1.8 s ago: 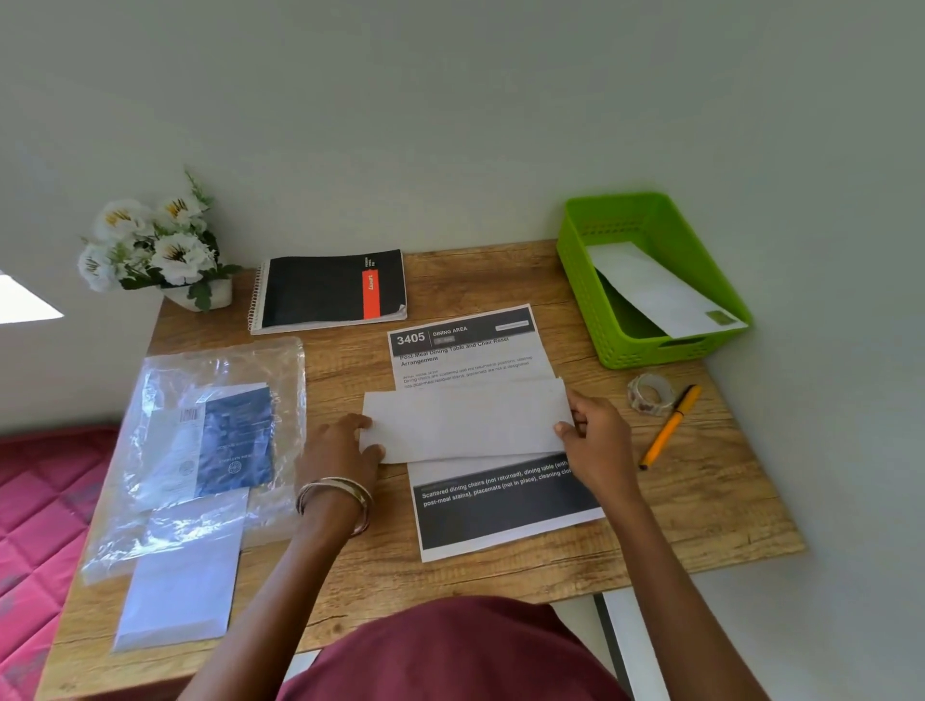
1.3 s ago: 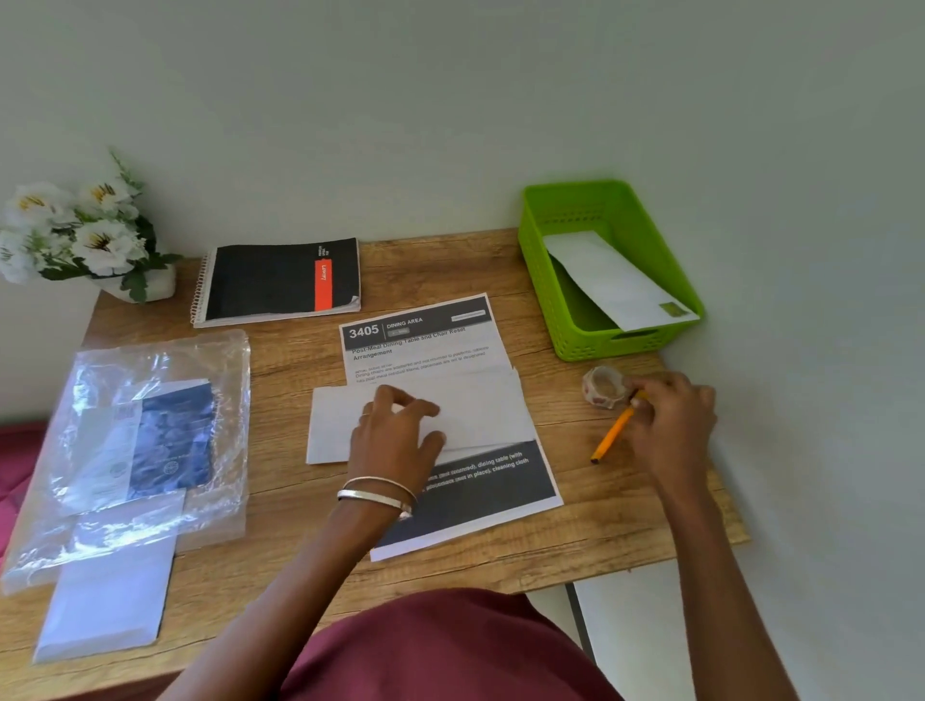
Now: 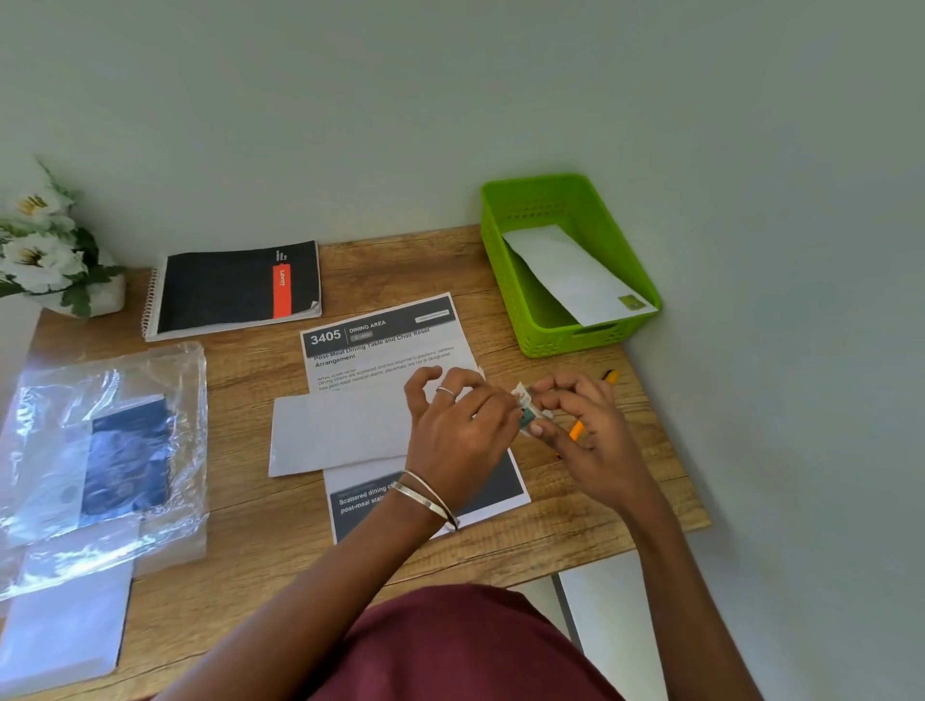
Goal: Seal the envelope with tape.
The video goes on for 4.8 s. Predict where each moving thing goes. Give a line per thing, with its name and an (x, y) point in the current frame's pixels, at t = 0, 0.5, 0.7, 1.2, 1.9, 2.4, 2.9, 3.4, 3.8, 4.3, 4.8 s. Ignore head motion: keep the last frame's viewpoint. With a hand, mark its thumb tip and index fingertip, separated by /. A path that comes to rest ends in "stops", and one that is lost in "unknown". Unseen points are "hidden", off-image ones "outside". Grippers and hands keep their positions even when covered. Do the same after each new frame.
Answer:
roll of clear tape: (530, 412) (554, 398) (563, 387) (559, 389) stops
small piece of tape with stamp: (520, 395) (481, 389) (468, 384) (455, 395) (472, 395) (469, 387) (473, 386) (473, 388) (471, 389) (469, 391) (470, 384)
left hand: (512, 399)/(506, 404) (467, 391)/(476, 400) (455, 388)/(466, 393) (448, 394)/(447, 402) (438, 405)/(441, 391) (453, 379)/(453, 375) (462, 383)/(462, 374) (461, 387)/(463, 375) (460, 389)/(454, 377) (453, 400)/(455, 381) (447, 398)/(453, 376)
right hand: (528, 418)/(524, 401) (560, 405)/(560, 401) (561, 395)/(563, 387) (510, 384)/(516, 393) (467, 388)/(487, 385) (470, 376)/(494, 371) (468, 375)/(492, 360) (479, 376)/(471, 370) (486, 390)/(478, 371) (487, 433)/(477, 404) (483, 400)/(468, 367)

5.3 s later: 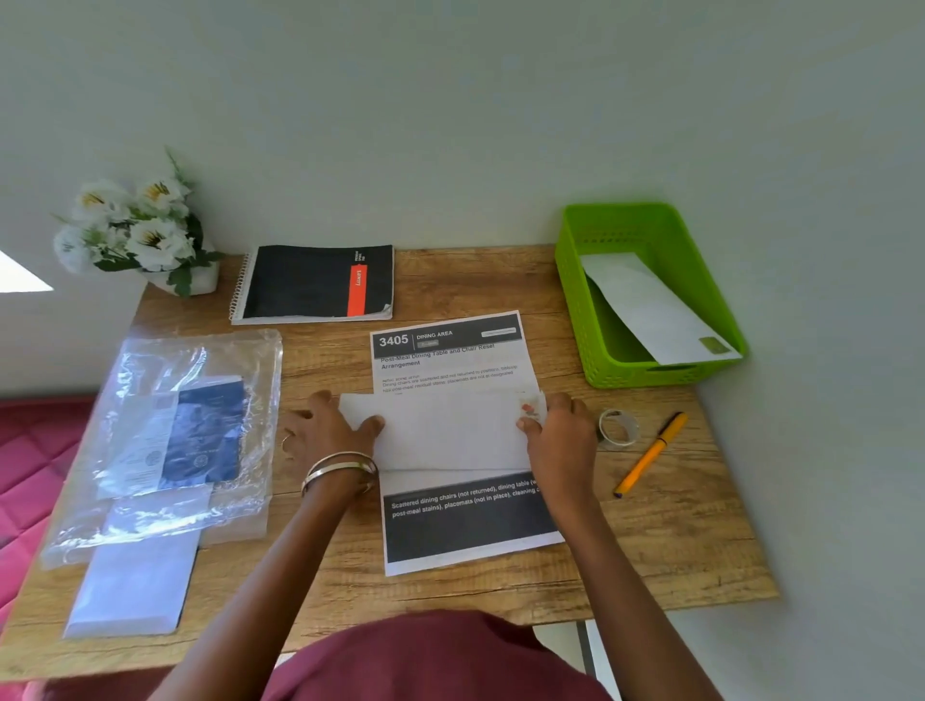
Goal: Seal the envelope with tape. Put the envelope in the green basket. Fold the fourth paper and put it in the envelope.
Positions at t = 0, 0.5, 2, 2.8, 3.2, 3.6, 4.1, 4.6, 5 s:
white envelope: (442, 431) (439, 409) (656, 307) stops
small piece of tape with stamp: (529, 409) (532, 397) (709, 345) stops
black-and-white printed paper sheet: (462, 474) (462, 474) (462, 474) (450, 445) (439, 452) (434, 462) (426, 470) (435, 458) (427, 438)
left hand: (378, 419)/(328, 398) (344, 367)/(342, 369) (514, 341)/(521, 336) (396, 419)/(381, 382) (390, 420)/(379, 382) (390, 422)/(348, 352) (394, 435)/(391, 386) (390, 444)/(392, 388) (381, 436)/(379, 381)
right hand: (524, 419)/(550, 402) (519, 401)/(533, 403) (733, 330)/(755, 321) (480, 426)/(491, 397) (481, 369)/(506, 325) (514, 391)/(493, 380) (416, 405)/(413, 374) (474, 392)/(492, 357) (419, 447)/(443, 386)

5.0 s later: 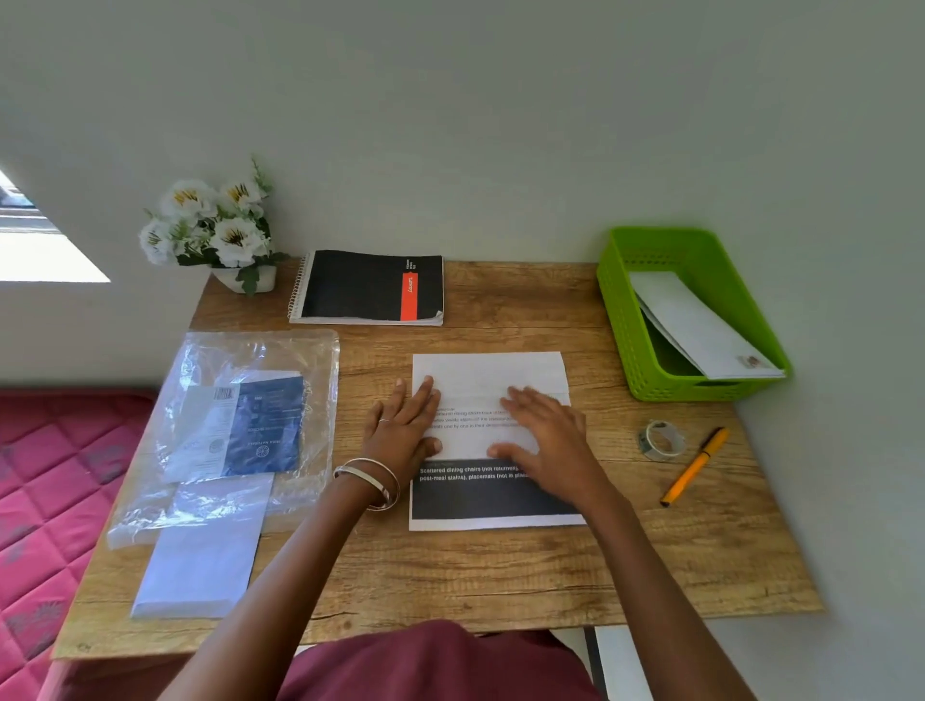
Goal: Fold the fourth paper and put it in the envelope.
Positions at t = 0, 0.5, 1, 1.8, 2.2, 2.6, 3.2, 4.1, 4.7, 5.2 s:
black-and-white printed paper sheet: (491, 438) (493, 437) (492, 408) (488, 409) (488, 411) (489, 410) (487, 409) (491, 397) (484, 393) (484, 402)
left hand: (434, 436)/(435, 384) (430, 431)/(435, 381) (424, 379)/(426, 370) (440, 457)/(449, 404) (440, 468)/(437, 440) (433, 456)/(438, 436) (448, 463)/(447, 431) (419, 407)/(398, 353) (418, 405)/(437, 370) (441, 428)/(428, 394)
right hand: (482, 447)/(499, 391) (501, 517)/(492, 486) (505, 442)/(514, 399) (542, 452)/(545, 425) (563, 486)/(537, 448) (534, 464)/(529, 432) (544, 456)/(528, 429) (554, 398)/(568, 371) (476, 410)/(484, 373) (521, 415)/(541, 410)

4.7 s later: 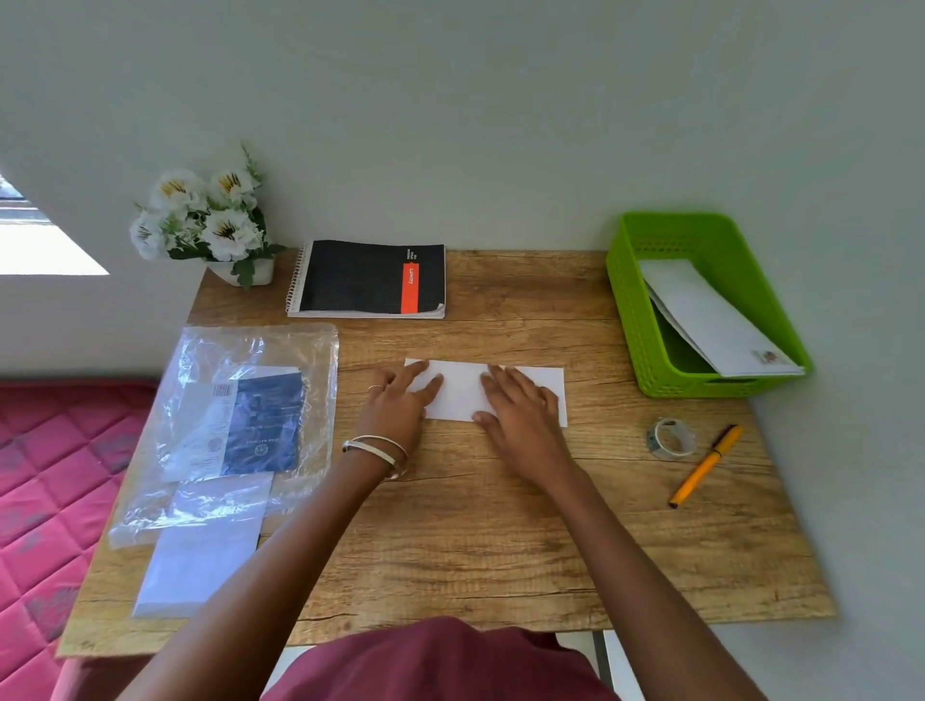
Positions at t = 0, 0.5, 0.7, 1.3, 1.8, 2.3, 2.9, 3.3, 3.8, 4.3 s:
black-and-white printed paper sheet: (484, 393) (483, 402) (489, 411) (497, 429) (487, 448) (503, 451) (507, 465) stops
white envelope: (218, 487) (218, 487) (218, 487) (218, 487) (218, 487) (218, 487) (218, 487) (167, 520) (208, 432) (344, 382)
left hand: (418, 402)/(437, 365) (441, 426)/(428, 390) (454, 455)/(442, 399) (432, 407)/(414, 386) (434, 453)/(432, 424) (375, 481)/(379, 454) (152, 584)/(167, 550) (89, 566)/(158, 518) (73, 534)/(169, 485) (315, 484)/(302, 378)
right hand: (477, 407)/(486, 368) (524, 413)/(545, 405) (539, 420)/(551, 412) (574, 417)/(608, 392) (533, 441)/(536, 426) (517, 456)/(516, 436) (206, 631)/(222, 593) (126, 599)/(136, 595) (154, 335)/(150, 355) (416, 347)/(420, 353)

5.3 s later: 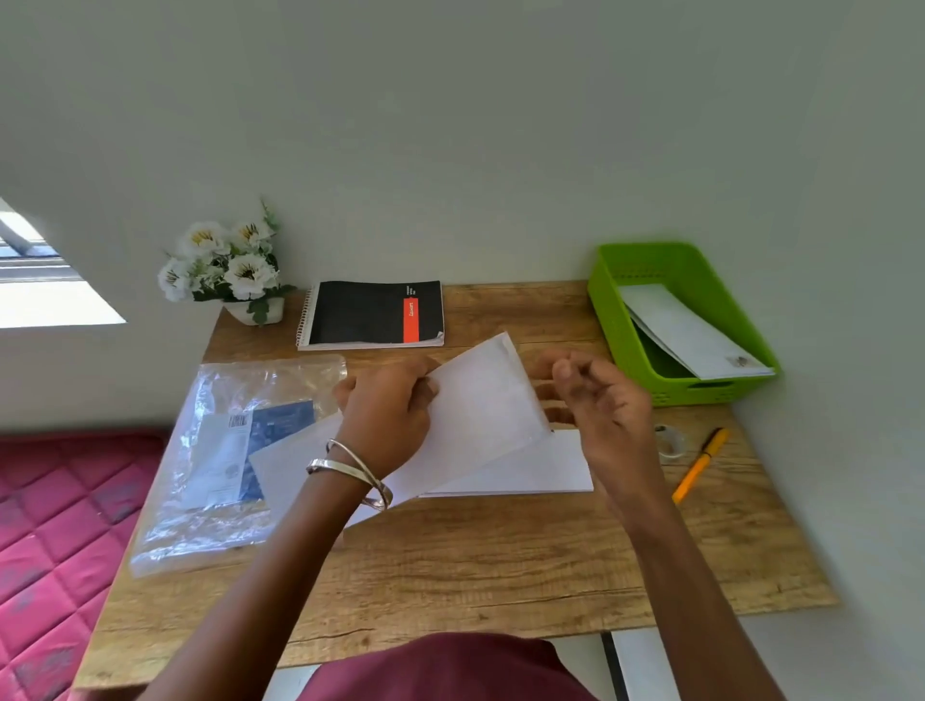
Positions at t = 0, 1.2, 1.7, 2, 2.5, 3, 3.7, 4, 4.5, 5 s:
black-and-white printed paper sheet: (532, 468) (532, 468) (532, 468) (532, 468) (532, 468) (532, 468) (504, 463) (499, 466) (566, 395) (546, 423)
white envelope: (412, 434) (428, 438) (431, 438) (442, 433) (437, 445) (421, 448) (356, 464) (352, 469) (353, 462) (347, 466)
left hand: (421, 370)/(441, 371) (427, 374)/(440, 390) (473, 395)/(470, 377) (480, 498)/(461, 362) (484, 497)/(463, 367) (473, 476)/(463, 389) (422, 478)/(399, 394) (418, 483)/(392, 397) stops
right hand: (553, 367)/(541, 359) (517, 411)/(527, 374) (510, 419)/(526, 367) (514, 403)/(518, 385) (525, 417)/(523, 401) (525, 412)/(531, 408) (531, 459)/(569, 454) (560, 443)/(568, 449) (643, 413)/(645, 396) (623, 423)/(626, 403)

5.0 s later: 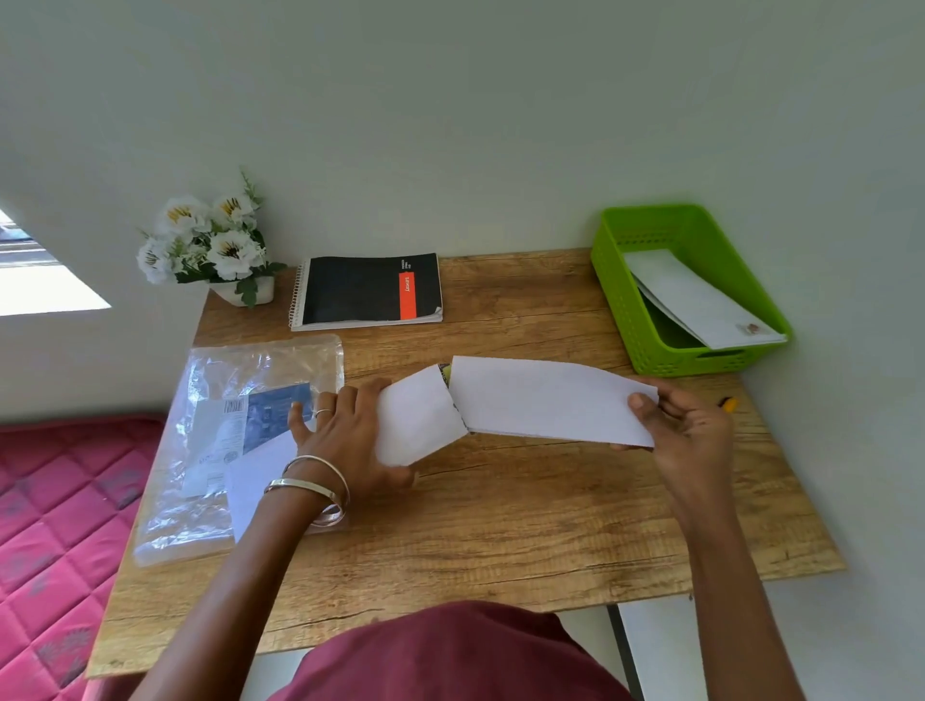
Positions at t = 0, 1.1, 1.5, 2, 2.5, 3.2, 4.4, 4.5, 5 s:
black-and-white printed paper sheet: (552, 400) (553, 407) (517, 404) hidden hidden hidden hidden hidden hidden
white envelope: (348, 449) (379, 459) (398, 456) (400, 454) (402, 449) (414, 440) (491, 385) (501, 394) (508, 426)
left hand: (419, 468)/(387, 377) (446, 496)/(423, 394) (464, 489)/(437, 391) (471, 488)/(446, 382) (476, 485)/(434, 366) (486, 482)/(455, 363) (361, 365)/(360, 369) (374, 380)/(360, 376) (399, 432)/(390, 427)
right hand: (632, 398)/(634, 377) (605, 379)/(612, 351) (522, 396)/(530, 387) (476, 435)/(473, 447) (520, 415)/(533, 387) (514, 418)/(534, 391) (590, 399)/(597, 384) (602, 393)/(608, 379) (592, 421)/(599, 390)

